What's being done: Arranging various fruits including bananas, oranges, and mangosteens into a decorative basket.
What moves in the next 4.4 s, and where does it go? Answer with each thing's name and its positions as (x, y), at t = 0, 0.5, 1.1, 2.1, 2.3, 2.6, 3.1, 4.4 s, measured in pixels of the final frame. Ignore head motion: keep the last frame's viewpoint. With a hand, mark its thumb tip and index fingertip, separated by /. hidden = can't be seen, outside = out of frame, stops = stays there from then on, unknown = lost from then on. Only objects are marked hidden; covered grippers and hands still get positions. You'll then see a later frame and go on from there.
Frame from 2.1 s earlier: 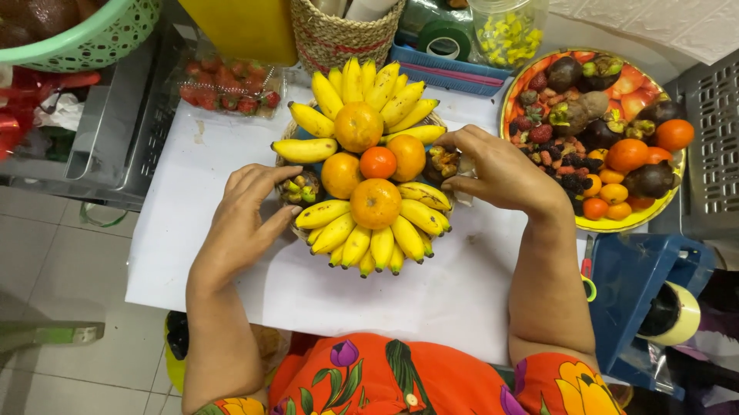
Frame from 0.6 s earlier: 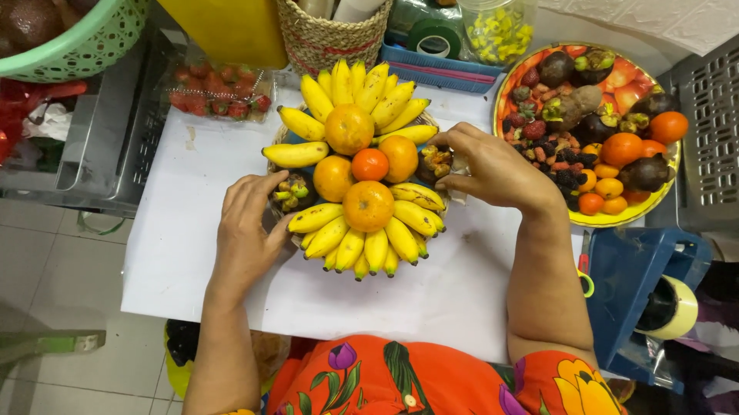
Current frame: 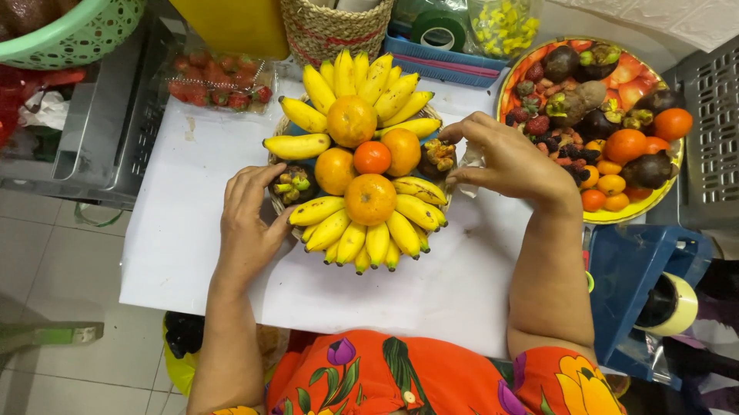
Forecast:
crumpled white tissue: (469, 173) (464, 174) (480, 190) (459, 179) (465, 177) (470, 175) (462, 177) (461, 173)
left hand: (296, 207)/(283, 164) (294, 208)/(283, 165) (284, 216)/(276, 169) (266, 193)/(264, 164) (267, 194)/(264, 163) (269, 194)/(265, 162) (268, 194)/(264, 163) (291, 207)/(280, 170)
right hand: (447, 183)/(442, 139) (445, 180)/(435, 142) (459, 187)/(456, 142) (439, 173)/(436, 137) (442, 168)/(441, 140) (447, 160)/(451, 136) (441, 160)/(447, 136) (439, 175)/(443, 135)

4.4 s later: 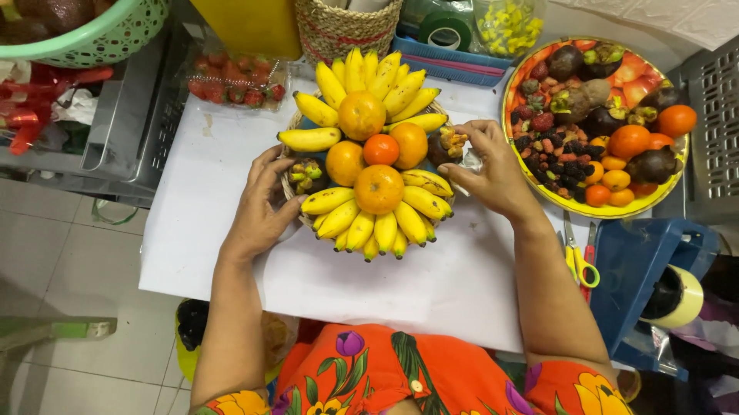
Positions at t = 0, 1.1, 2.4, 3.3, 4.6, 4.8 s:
crumpled white tissue: (468, 166) (485, 158) (470, 163) (469, 164) (475, 167) (474, 168)
left hand: (303, 198)/(294, 163) (308, 201)/(294, 159) (302, 190)/(287, 153) (291, 180)/(286, 169) (289, 180)/(280, 177) (290, 181)/(280, 178)
right hand: (446, 169)/(450, 130) (457, 153)/(460, 114) (444, 167)/(445, 129) (442, 168)/(446, 129) (453, 152)/(455, 128) (454, 153)/(458, 132)

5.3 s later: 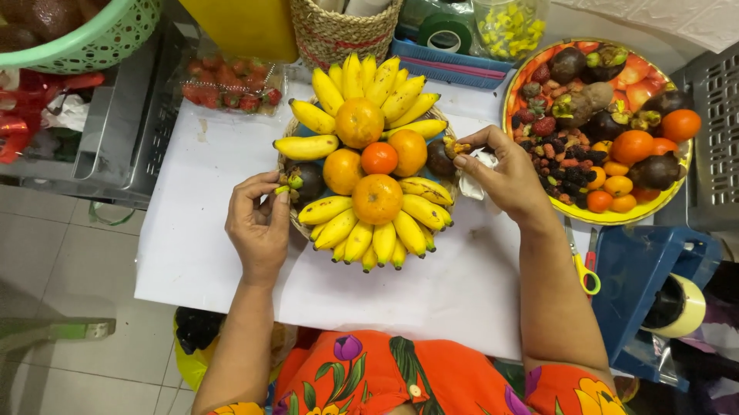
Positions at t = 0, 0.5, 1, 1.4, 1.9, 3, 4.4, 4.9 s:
mangosteen with green cap: (304, 181) (305, 180) (305, 183) (305, 182) (305, 182) (304, 183) (300, 206) (300, 206)
left hand: (281, 191)/(273, 190) (283, 192)/(276, 192) (284, 193)/(278, 194) (284, 193)/(279, 194) (285, 191)/(281, 193) (283, 192)/(279, 194) (232, 140)/(260, 130) (244, 128)/(298, 117)

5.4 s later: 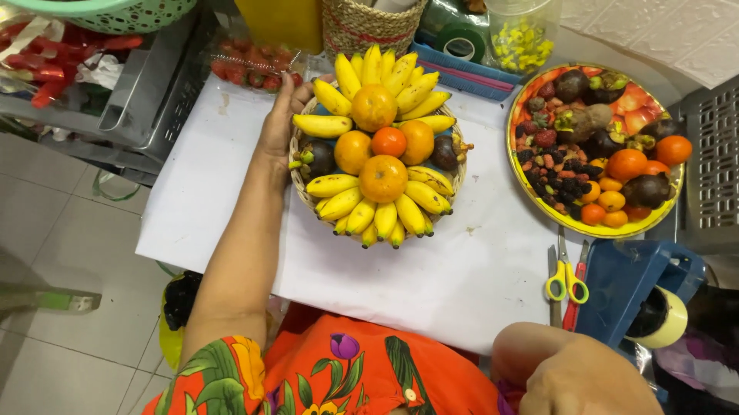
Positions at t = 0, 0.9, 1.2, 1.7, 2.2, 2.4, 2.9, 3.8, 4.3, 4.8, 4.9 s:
single small yellow banana: (322, 126) (322, 126) (322, 126) (322, 126) (322, 126) (322, 126) (322, 126) (321, 142) stops
left hand: (287, 71)/(334, 77) (267, 71)/(330, 73) (261, 76)/(327, 79) (260, 88)/(320, 95) (289, 102)/(299, 97) (270, 105)/(272, 98) (259, 96)/(264, 91) (309, 148)/(306, 130) (312, 144)/(308, 125) (310, 151)/(306, 122) (310, 150)/(305, 121)
right hand: outside (480, 129)/(478, 117) (465, 151)/(458, 144) (471, 158)/(462, 151) (473, 142)/(464, 139) stops

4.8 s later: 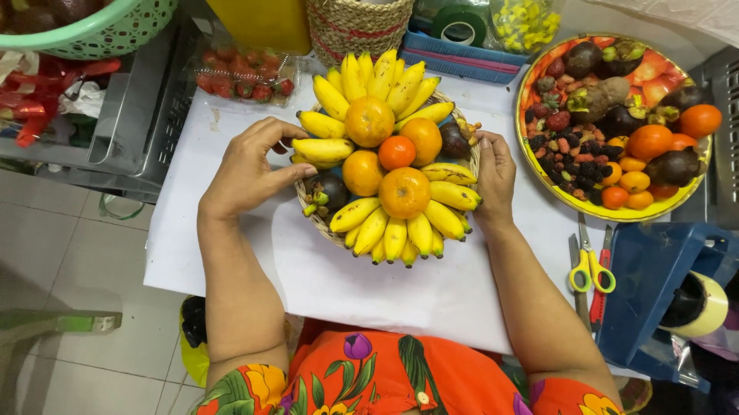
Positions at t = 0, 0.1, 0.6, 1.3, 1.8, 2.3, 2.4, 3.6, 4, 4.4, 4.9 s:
left hand: (313, 166)/(305, 136) (313, 166)/(304, 135) (272, 128)/(267, 118) (236, 110)/(241, 115) (291, 105)/(315, 110) (290, 105)/(318, 103) (291, 106)/(318, 103) (294, 97)/(326, 86) (274, 93)/(326, 84) (286, 95)/(333, 89) (284, 88)/(333, 81)

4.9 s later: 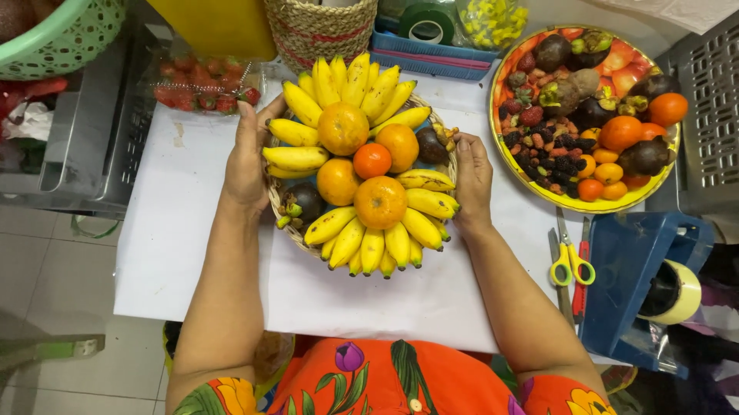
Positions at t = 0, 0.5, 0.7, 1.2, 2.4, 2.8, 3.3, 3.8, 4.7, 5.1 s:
left hand: (243, 105)/(299, 91) (249, 109)/(297, 93) (237, 104)/(293, 88) (248, 109)/(298, 95) (297, 229)/(273, 194) (300, 218)/(281, 191) (296, 216)/(283, 193) (294, 219)/(283, 196) (275, 210)/(259, 183) (237, 145)/(260, 133)
right hand: (466, 140)/(451, 138) (465, 141)/(450, 138) (463, 142)/(452, 139) (466, 142)/(449, 140) (466, 141)/(449, 140) (465, 140)/(449, 139) (463, 140)/(447, 137) (463, 140)/(446, 137) (481, 136)/(464, 134) (462, 158)/(456, 146)

